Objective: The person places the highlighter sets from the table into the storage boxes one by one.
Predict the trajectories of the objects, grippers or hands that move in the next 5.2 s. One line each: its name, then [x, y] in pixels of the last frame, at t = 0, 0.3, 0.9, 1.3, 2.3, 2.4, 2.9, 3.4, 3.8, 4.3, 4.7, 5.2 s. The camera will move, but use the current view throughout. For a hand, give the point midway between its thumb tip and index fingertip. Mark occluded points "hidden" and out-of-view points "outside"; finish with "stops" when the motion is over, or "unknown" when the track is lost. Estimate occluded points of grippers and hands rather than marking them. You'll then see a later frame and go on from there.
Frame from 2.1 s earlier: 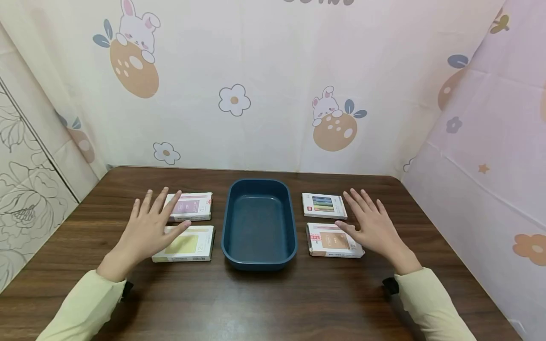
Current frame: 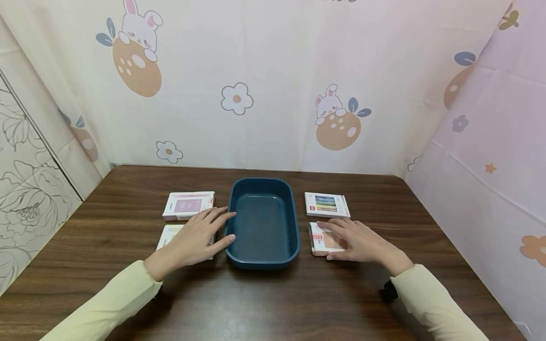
white highlighter box with orange panel: [336, 240] [336, 240] [335, 237] [335, 227] [310, 201] [307, 200] [290, 197] [273, 193] [265, 192] [262, 198] [262, 204] [262, 206]
right hand: [331, 241] [332, 242] [331, 239] [330, 230] [308, 204] [304, 203] [285, 199] [268, 195] [259, 195] [257, 201] [256, 206] [255, 208]

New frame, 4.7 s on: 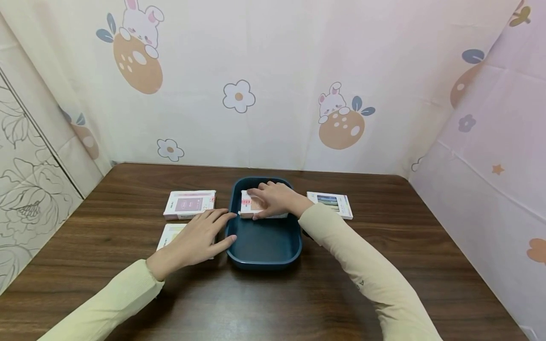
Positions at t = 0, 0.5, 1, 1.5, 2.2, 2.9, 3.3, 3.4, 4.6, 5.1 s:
right hand: [257, 205] [257, 207] [257, 207] [262, 197] [287, 188] [323, 193] [327, 200] stops

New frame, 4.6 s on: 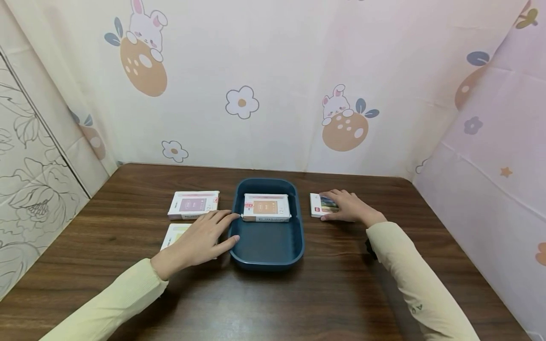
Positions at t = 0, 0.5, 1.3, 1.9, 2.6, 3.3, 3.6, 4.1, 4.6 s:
white highlighter box with multicolor stripes: [332, 206] [332, 203] [330, 192] [313, 193] [289, 198] [270, 198] [267, 199] stops
right hand: [330, 206] [331, 203] [328, 193] [312, 195] [287, 201] [267, 200] [264, 201] stops

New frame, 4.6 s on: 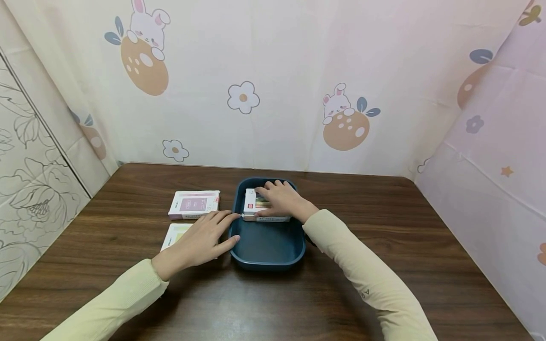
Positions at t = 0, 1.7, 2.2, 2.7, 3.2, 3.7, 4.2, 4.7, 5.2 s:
white highlighter box with yellow panel: [178, 234] [178, 234] [178, 234] [178, 234] [178, 234] [178, 234] [193, 242] stops
right hand: [263, 203] [288, 201] [301, 214] [302, 220] stops

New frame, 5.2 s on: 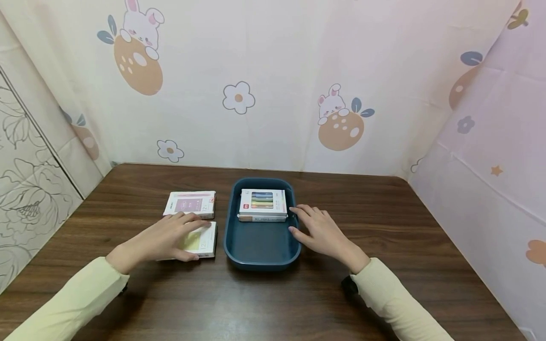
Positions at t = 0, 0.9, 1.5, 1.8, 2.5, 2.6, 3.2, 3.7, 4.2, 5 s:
white highlighter box with yellow panel: [188, 240] [200, 220] [227, 225] [241, 225] [260, 225] [261, 227] [261, 233] stops
left hand: [211, 242] [223, 224] [252, 226] [267, 227] [286, 228] [287, 230] [287, 235] [287, 237] [286, 239] [285, 234]

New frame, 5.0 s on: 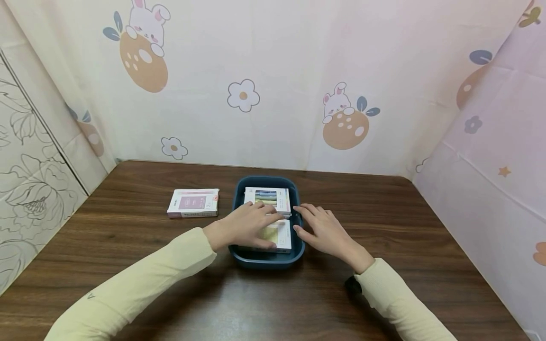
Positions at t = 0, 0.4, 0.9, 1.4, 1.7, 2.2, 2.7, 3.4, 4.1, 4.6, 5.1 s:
white highlighter box with purple panel: [193, 203] [193, 203] [193, 203] [193, 203] [193, 203] [193, 203] [195, 202] [196, 202] [195, 202] [197, 199] [201, 193]
left hand: [289, 233] [280, 222] [258, 205] [231, 197] [222, 198] [216, 201] [214, 203] [214, 204] [213, 204] [214, 200] [217, 194]

